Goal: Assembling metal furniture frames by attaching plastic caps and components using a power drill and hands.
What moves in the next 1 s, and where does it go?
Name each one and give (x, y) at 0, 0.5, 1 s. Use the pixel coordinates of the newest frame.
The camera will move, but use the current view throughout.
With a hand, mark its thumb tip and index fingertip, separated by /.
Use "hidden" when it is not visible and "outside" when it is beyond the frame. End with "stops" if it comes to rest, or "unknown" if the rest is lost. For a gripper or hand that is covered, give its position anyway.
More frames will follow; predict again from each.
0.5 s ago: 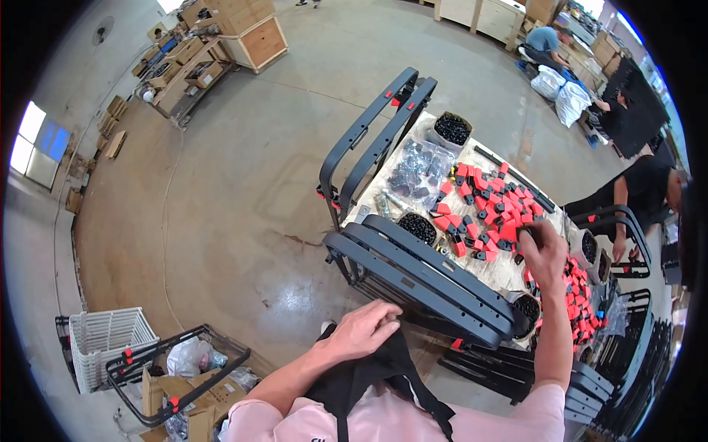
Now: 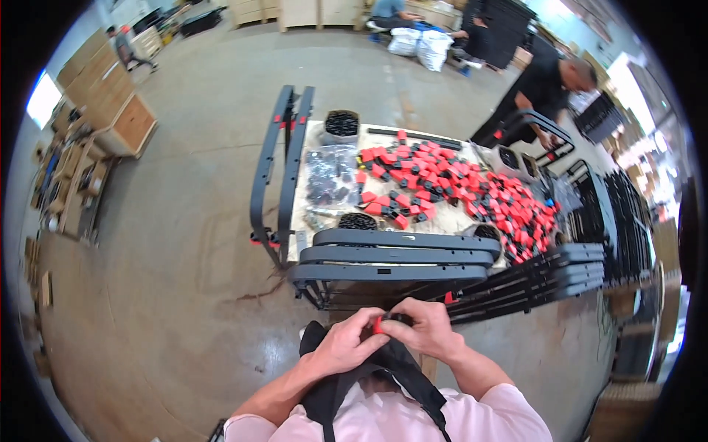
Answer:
red and black plastic latch clip: (388, 322) (335, 315) (340, 328)
left hand: (387, 339)/(383, 314) (337, 316)/(336, 307) (343, 324)/(338, 318)
right hand: (382, 327)/(393, 316) (510, 257)/(512, 256) (485, 244)/(490, 247)

